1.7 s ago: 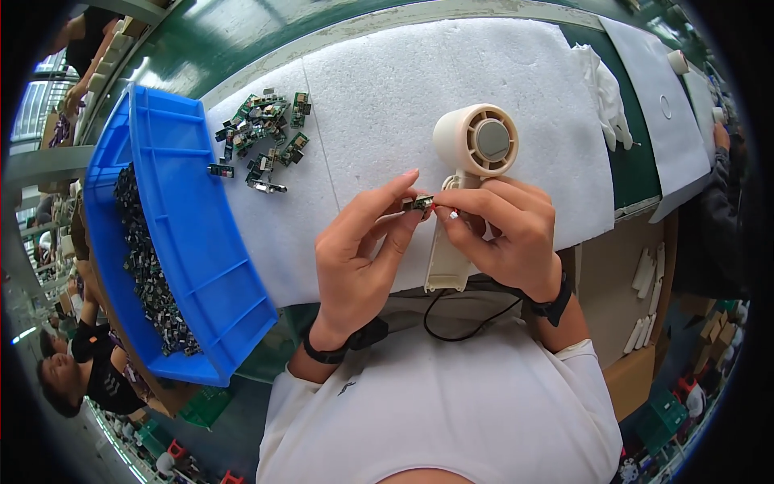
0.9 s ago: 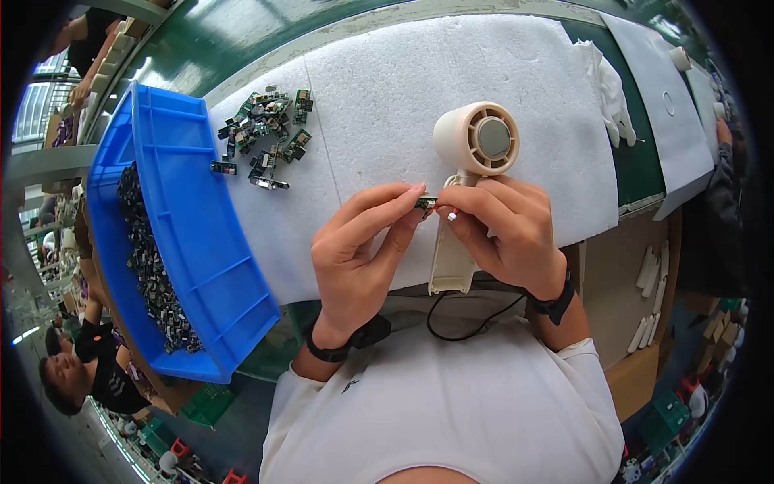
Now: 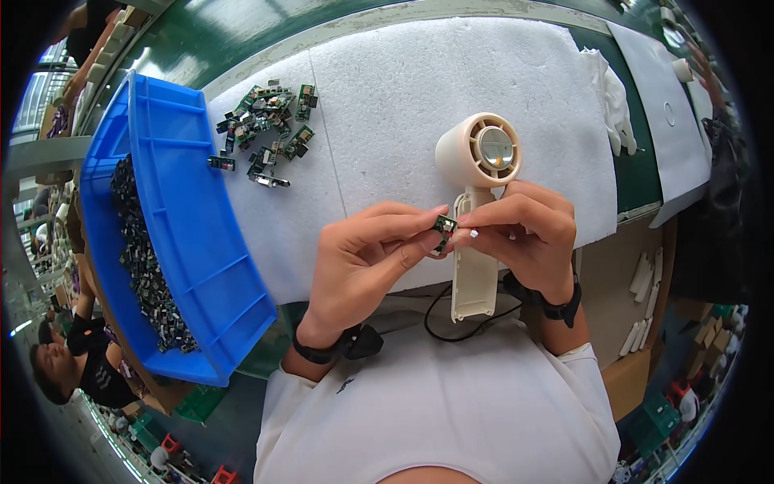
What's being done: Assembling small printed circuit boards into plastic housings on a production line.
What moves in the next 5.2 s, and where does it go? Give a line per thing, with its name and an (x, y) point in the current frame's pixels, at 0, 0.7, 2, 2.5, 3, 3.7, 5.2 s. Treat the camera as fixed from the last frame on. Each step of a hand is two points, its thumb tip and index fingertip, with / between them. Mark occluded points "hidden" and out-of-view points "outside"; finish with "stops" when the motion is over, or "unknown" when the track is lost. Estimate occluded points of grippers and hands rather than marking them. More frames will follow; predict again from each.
cream handheld fan housing: (478, 196) (469, 188) (464, 200) (465, 199) (468, 197) (470, 198) (446, 178)
small green circuit board: (445, 226) (448, 225) (442, 219) (444, 220) (446, 223) (445, 222) (436, 201)
left hand: (426, 246)/(443, 212) (428, 245)/(445, 215) (427, 237)/(442, 201) (426, 236)/(441, 204) (425, 237)/(440, 209) (426, 240)/(441, 211) (431, 219)/(431, 184)
right hand: (457, 241)/(467, 220) (451, 240)/(467, 219) (474, 238)/(472, 230) (471, 224)/(471, 219) (472, 222)/(469, 216) (467, 220)/(464, 215) (464, 188)/(459, 172)

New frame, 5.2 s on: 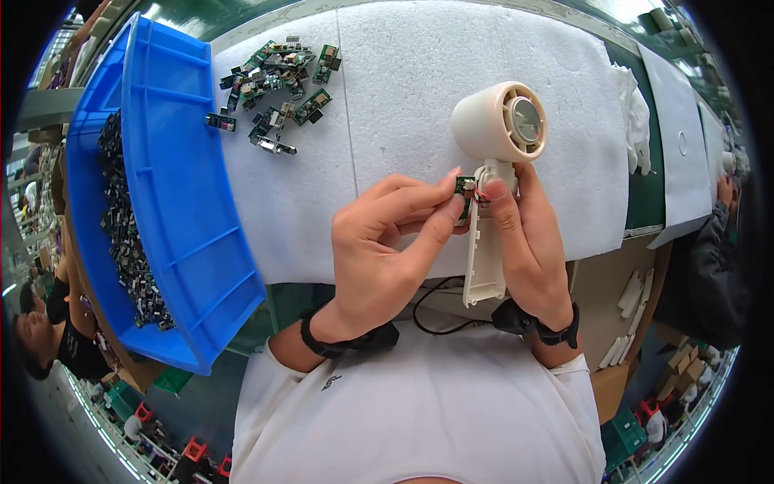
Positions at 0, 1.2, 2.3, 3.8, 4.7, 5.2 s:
cream handheld fan housing: (497, 169) outside outside stops
cream handheld fan housing: hidden outside (528, 120) (490, 170) (443, 193) (447, 199)
small green circuit board: (464, 191) outside outside stops
small green circuit board: (275, 145) (297, 162) hidden (413, 245) (425, 204) (434, 214)
left hand: (449, 209)/(455, 172) (327, 185)/(316, 170) (352, 199)/(348, 180) (421, 259)/(421, 235) (415, 222)/(429, 178) (411, 228)/(433, 201)
right hand: (492, 181)/(481, 163) outside (517, 195)/(550, 160) (452, 200)/(456, 183) (453, 217)/(456, 209) (457, 221)/(459, 214)

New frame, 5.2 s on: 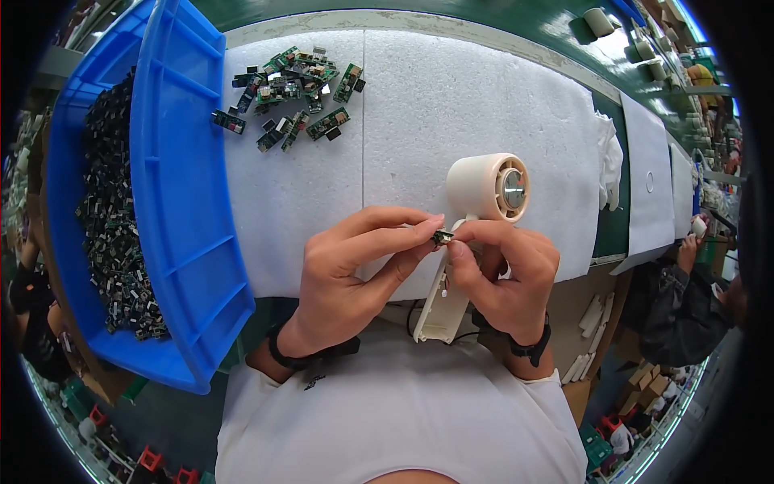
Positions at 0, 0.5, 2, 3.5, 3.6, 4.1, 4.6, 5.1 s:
small green circuit board: (441, 238) (446, 251) (424, 239) (436, 243) (437, 242) (435, 244) (439, 245) (438, 230)
left hand: (410, 249)/(437, 226) (417, 264)/(446, 239) (407, 256)/(424, 225) (414, 255)/(431, 227) (415, 255)/(432, 228) (408, 248)/(429, 232) (415, 248)/(434, 231) (413, 235)/(432, 215)
right hand: (453, 246)/(457, 239) (453, 255)/(459, 240) (454, 272)/(464, 257) (456, 254)/(465, 236) (453, 253)/(461, 235) (449, 253)/(461, 242) (450, 253)/(464, 247) (455, 242)/(468, 237)

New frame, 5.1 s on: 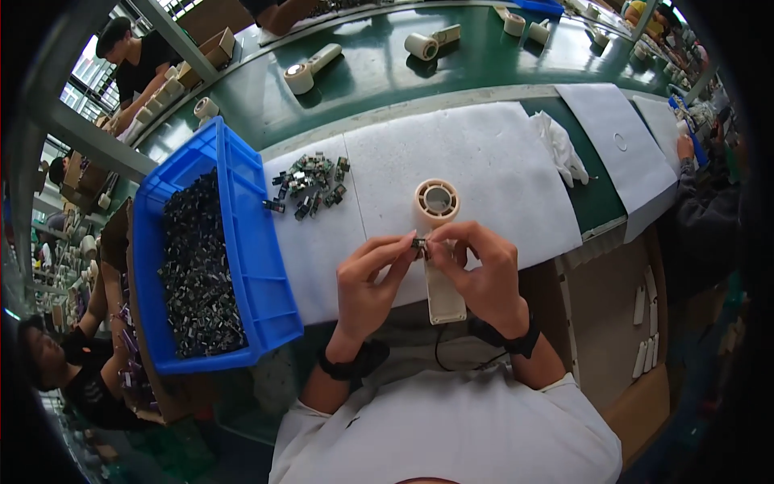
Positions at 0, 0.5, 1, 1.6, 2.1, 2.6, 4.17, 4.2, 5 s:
cream handheld fan housing: (440, 236) (441, 240) (435, 232) (433, 234) (453, 48) (392, 15) stops
cream handheld fan housing: (431, 44) (431, 44) (431, 44) (431, 44) (431, 44) (344, 39) (458, 161) (459, 163) (462, 224)
small green circuit board: (420, 244) (422, 248) (419, 240) (385, 218) (457, 52) hidden (330, 45) stops
left hand: (408, 257)/(413, 236) (406, 256)/(412, 236) (408, 260)/(410, 239) (417, 264)/(414, 238) (334, 230)/(319, 206) (329, 236)/(323, 223) (453, 267)/(468, 235) (451, 266)/(466, 234) (447, 268)/(460, 246)
right hand: (434, 249)/(439, 240) (433, 247)/(449, 247) (423, 250)/(445, 255) (451, 211)/(434, 165) (480, 50)/(485, 34) (397, 56)/(387, 50) (465, 212)/(442, 197) (465, 214)/(443, 199) (456, 252)/(438, 233)

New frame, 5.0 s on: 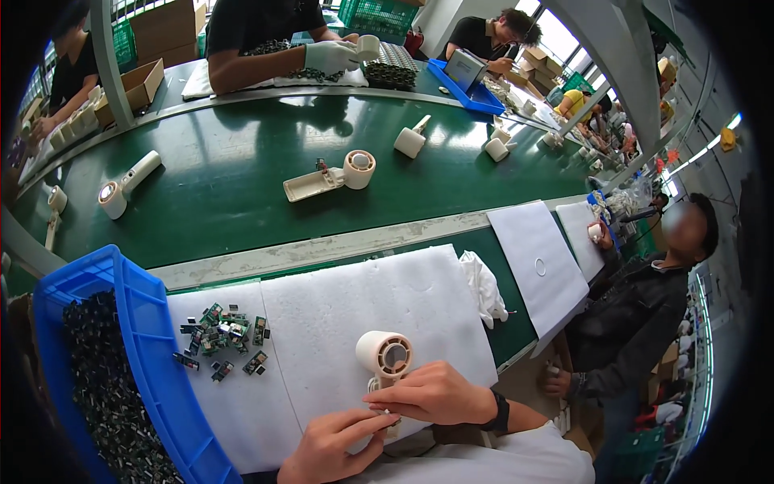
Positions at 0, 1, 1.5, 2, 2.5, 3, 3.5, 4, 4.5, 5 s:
cream handheld fan housing: (385, 374) (378, 380) (377, 381) (376, 382) (374, 382) (370, 379) (376, 378) (379, 379) stops
small green circuit board: (389, 415) (387, 416) (371, 411) (361, 412) (367, 414) (380, 419) (377, 421) (359, 410) (357, 394) (362, 398)
left hand: (379, 433)/(393, 418) (368, 430)/(379, 415) (356, 426)/(362, 409) (352, 422)/(356, 407) (354, 426)/(361, 409) (367, 433)/(379, 415) (359, 430)/(373, 413) (346, 421)/(351, 399) (345, 406)/(345, 383) (350, 409)/(356, 387)
right hand: (384, 411)/(367, 397) (370, 416)/(353, 402) (370, 414)/(356, 398) (370, 410)/(358, 397) (364, 409)/(351, 394) (359, 403)/(347, 386) (363, 406)/(353, 381) (370, 400)/(360, 391) (372, 399)/(369, 393) (377, 399)/(374, 393)

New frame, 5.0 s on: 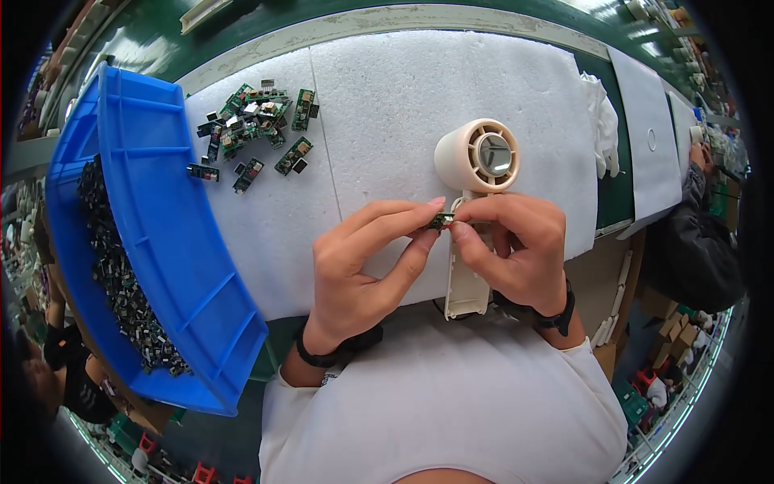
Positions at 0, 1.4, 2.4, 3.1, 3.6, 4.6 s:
cream handheld fan housing: (474, 198) (465, 187) (467, 190) (460, 189) (464, 191) (454, 191)
right hand: (460, 227)/(459, 217) (462, 231)/(462, 213) (470, 229)/(461, 209) (455, 221)/(444, 200) (459, 227)/(446, 213) (444, 231)/(442, 216)

